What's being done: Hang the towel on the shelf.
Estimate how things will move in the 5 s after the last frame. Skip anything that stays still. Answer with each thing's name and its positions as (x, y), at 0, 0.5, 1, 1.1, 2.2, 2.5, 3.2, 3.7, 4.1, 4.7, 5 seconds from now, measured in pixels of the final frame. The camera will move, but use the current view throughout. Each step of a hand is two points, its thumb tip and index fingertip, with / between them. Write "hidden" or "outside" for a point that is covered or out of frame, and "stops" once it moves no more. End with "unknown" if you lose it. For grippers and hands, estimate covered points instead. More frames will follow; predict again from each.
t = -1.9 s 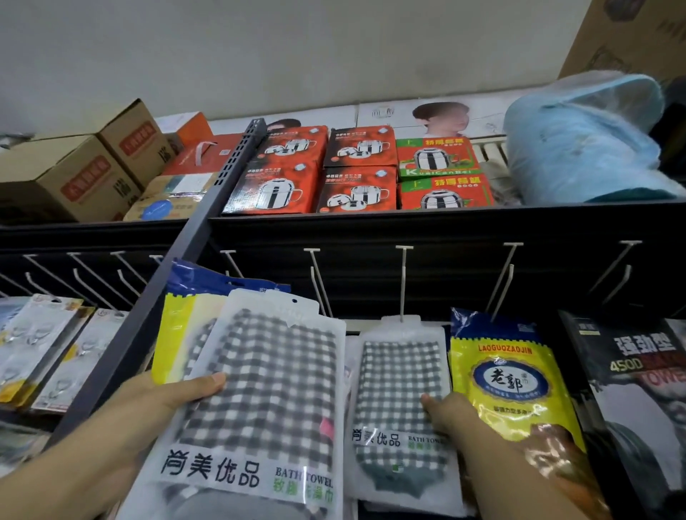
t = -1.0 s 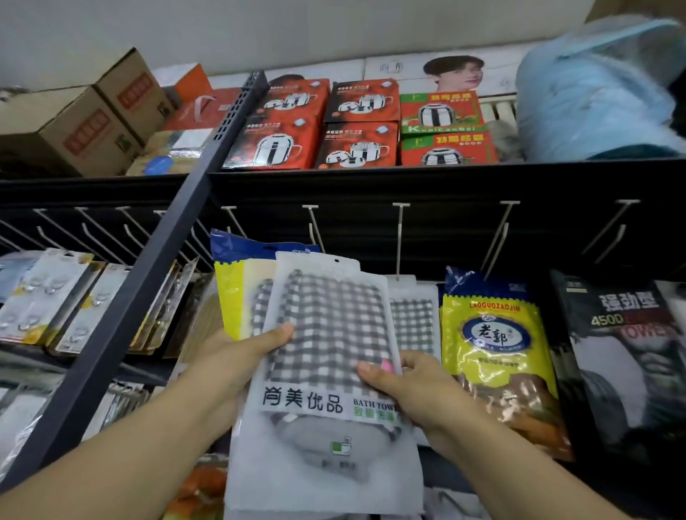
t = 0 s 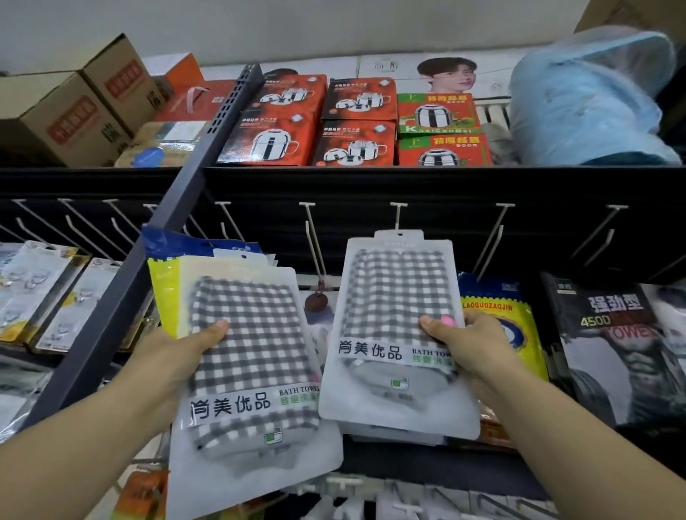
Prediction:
gray checkered bath towel pack: (399, 332) (389, 313) (394, 327) (397, 334) (396, 357) (393, 424) (393, 424) (393, 424) (393, 424) hidden hidden
gray checkered bath towel pack: (253, 375) (228, 374) (229, 375) (224, 372) (257, 381) (294, 386) (391, 314) (393, 321) (392, 330) (393, 355) (387, 357)
yellow and blue bath towel pack: (166, 295) (144, 287) (142, 280) (137, 280) (177, 288) (203, 299) (245, 348) (234, 349) (230, 352) (209, 359) (215, 360)
left hand: (233, 320)/(224, 328) (213, 314)/(211, 319) (214, 311)/(212, 317) (210, 311)/(207, 318) (240, 316)/(229, 320) (271, 326)/(265, 339) (224, 327)/(230, 331) (215, 328)/(215, 328) (213, 331)/(215, 331) (192, 337)/(201, 340) (199, 338)/(208, 341)
right hand: (416, 319)/(427, 317) (405, 300)/(415, 303) (407, 317)/(424, 320) (405, 320)/(427, 325) (412, 362)/(435, 323) (325, 358)/(341, 369) (412, 310)/(417, 320) (412, 310)/(418, 320) (412, 320)/(423, 329) (405, 352)/(424, 362) (400, 355)/(424, 369)

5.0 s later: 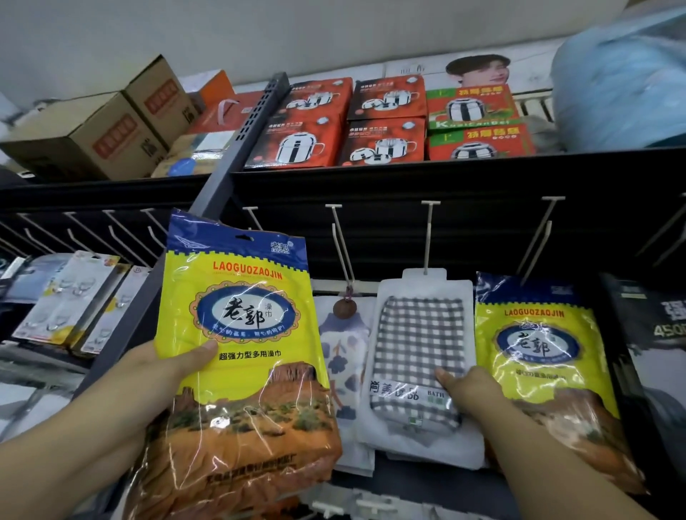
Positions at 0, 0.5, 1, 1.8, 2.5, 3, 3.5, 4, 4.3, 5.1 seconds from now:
gray checkered bath towel pack: (421, 367) (435, 365) (435, 365) (435, 365) (435, 365) (435, 365) (435, 365) (435, 365) hidden hidden
yellow and blue bath towel pack: (238, 365) (310, 376) (521, 380) (570, 323) (570, 342) (545, 368) (540, 367) (685, 437) hidden hidden
left hand: (222, 341)/(231, 345) (281, 347)/(278, 348) (351, 387)/(356, 400) (334, 376)/(341, 388) (366, 381)/(372, 395) (359, 392)/(362, 404) (356, 406)/(362, 420) outside unknown
right hand: (436, 365)/(463, 381) (373, 348)/(376, 357) (565, 387)/(563, 390) (604, 328)/(613, 341) (603, 350)/(615, 360) (573, 380)/(582, 381) (591, 417)/(597, 416) outside unknown

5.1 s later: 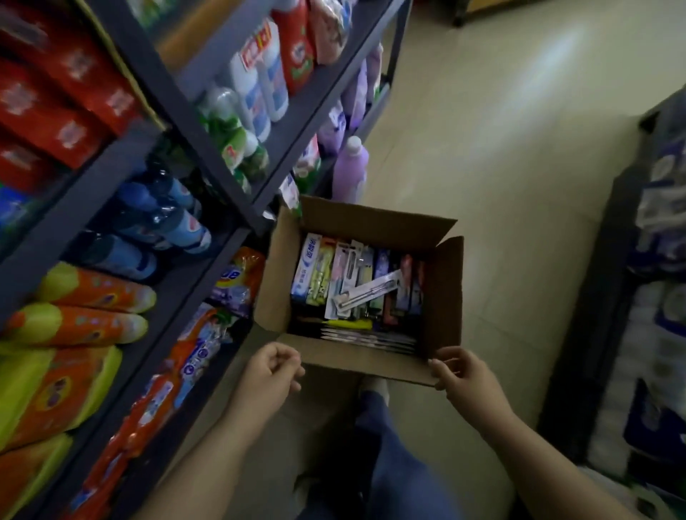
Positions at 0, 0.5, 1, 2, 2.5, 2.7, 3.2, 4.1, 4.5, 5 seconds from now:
yellow and blue bath towel pack: (345, 323) (345, 323) (345, 323) (334, 296) (329, 289) (329, 289) (317, 253) outside hidden hidden
brown leaf-patterned bath towel pack: hidden hidden hidden (351, 329) (349, 323) (349, 322) (373, 280) hidden hidden hidden
stack of white patterned bath towel packs: (368, 340) (368, 340) (368, 340) (368, 340) (353, 327) (353, 327) (372, 287) hidden hidden hidden
left hand: (294, 358)/(300, 363) (318, 312)/(321, 312) (317, 328)/(318, 318) (310, 312)/(313, 309) (309, 308)/(312, 307) (309, 308)/(311, 308) (302, 282)/(302, 283) outside unknown
right hand: (431, 359)/(433, 353) (387, 329)/(390, 328) (373, 333)/(371, 321) (382, 344)/(373, 318) (378, 330)/(376, 318) (375, 329)/(376, 325) (392, 307)/(398, 300) unknown

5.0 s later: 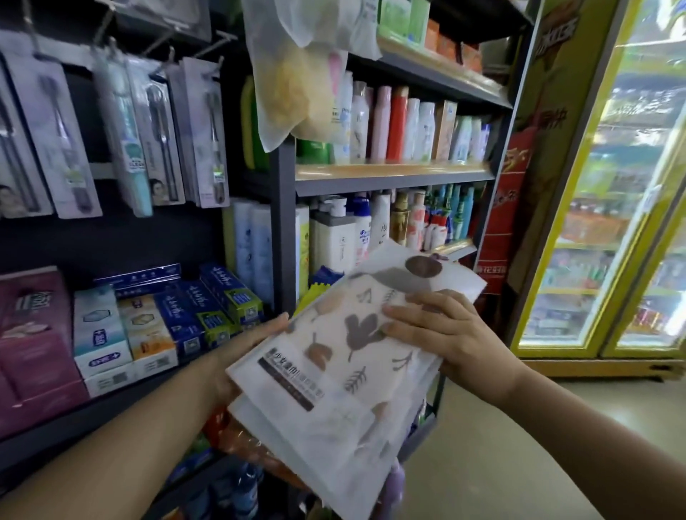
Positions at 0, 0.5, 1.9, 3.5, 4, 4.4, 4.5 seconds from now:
yellow and blue bath towel pack: (313, 295) (284, 322) hidden outside outside outside hidden
brown leaf-patterned bath towel pack: (343, 359) (350, 355) outside hidden hidden hidden hidden
stack of white patterned bath towel packs: (343, 456) (346, 475) outside outside outside outside outside
left hand: (301, 332)/(310, 349) (307, 372)/(317, 334) unknown
right hand: (409, 348)/(384, 319) (420, 312)/(391, 343) outside outside outside outside outside

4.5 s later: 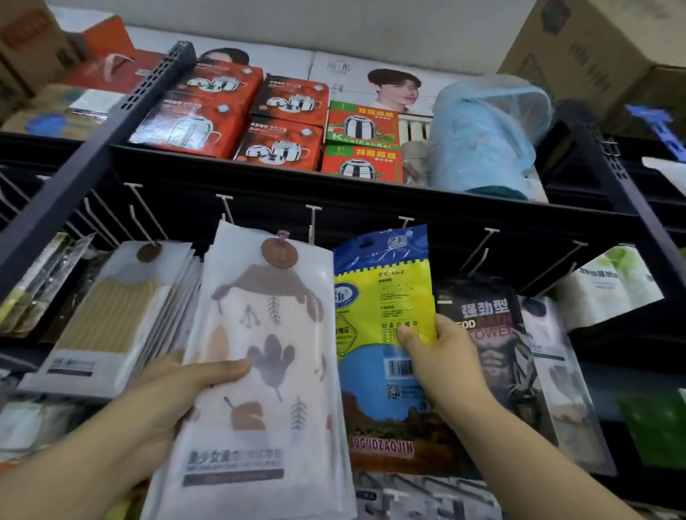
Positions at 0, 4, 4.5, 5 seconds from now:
brown leaf-patterned bath towel pack: (263, 375) hidden (217, 337) (81, 303)
pink flower-patterned bath towel pack: hidden hidden (204, 500) (29, 429)
stack of white patterned bath towel packs: (343, 450) hidden (122, 402) outside
right hand: (394, 321)/(407, 317) (313, 349)/(328, 347) (252, 363)/(268, 351) (148, 330)/(165, 327)

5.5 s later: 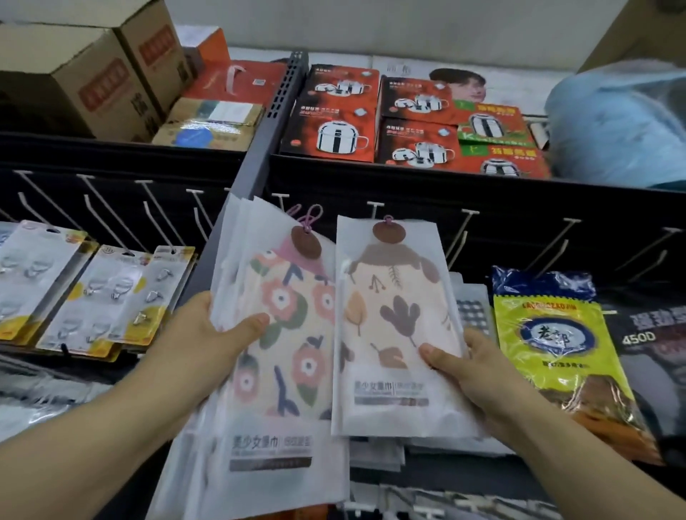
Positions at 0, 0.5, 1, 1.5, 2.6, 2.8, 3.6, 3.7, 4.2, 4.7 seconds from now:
brown leaf-patterned bath towel pack: (397, 327) (374, 320) (374, 345) (374, 358) (361, 376) (359, 447) (359, 447) (359, 447) (359, 447) hidden
pink flower-patterned bath towel pack: (281, 359) (245, 341) (243, 341) (241, 337) (251, 342) (281, 331) (377, 350) (376, 347) (385, 337) (377, 374)
stack of white patterned bath towel packs: (222, 311) (186, 278) (186, 274) (184, 272) (178, 278) (199, 267) (246, 292) (245, 289) (245, 297) (243, 295)
left hand: (267, 308)/(258, 301) (232, 289)/(225, 277) (230, 292)/(224, 281) (226, 292)/(220, 279) (232, 294)/(224, 285) (257, 279)/(250, 273) (243, 247)/(240, 246) stops
right hand: (417, 347)/(421, 334) (391, 344)/(396, 330) (389, 366)/(396, 350) (388, 377)/(391, 367) (363, 392)/(386, 397) (347, 297)/(332, 339) (390, 334)/(386, 338) (390, 333)/(386, 336) (396, 324)/(389, 332) (383, 357)/(392, 362)

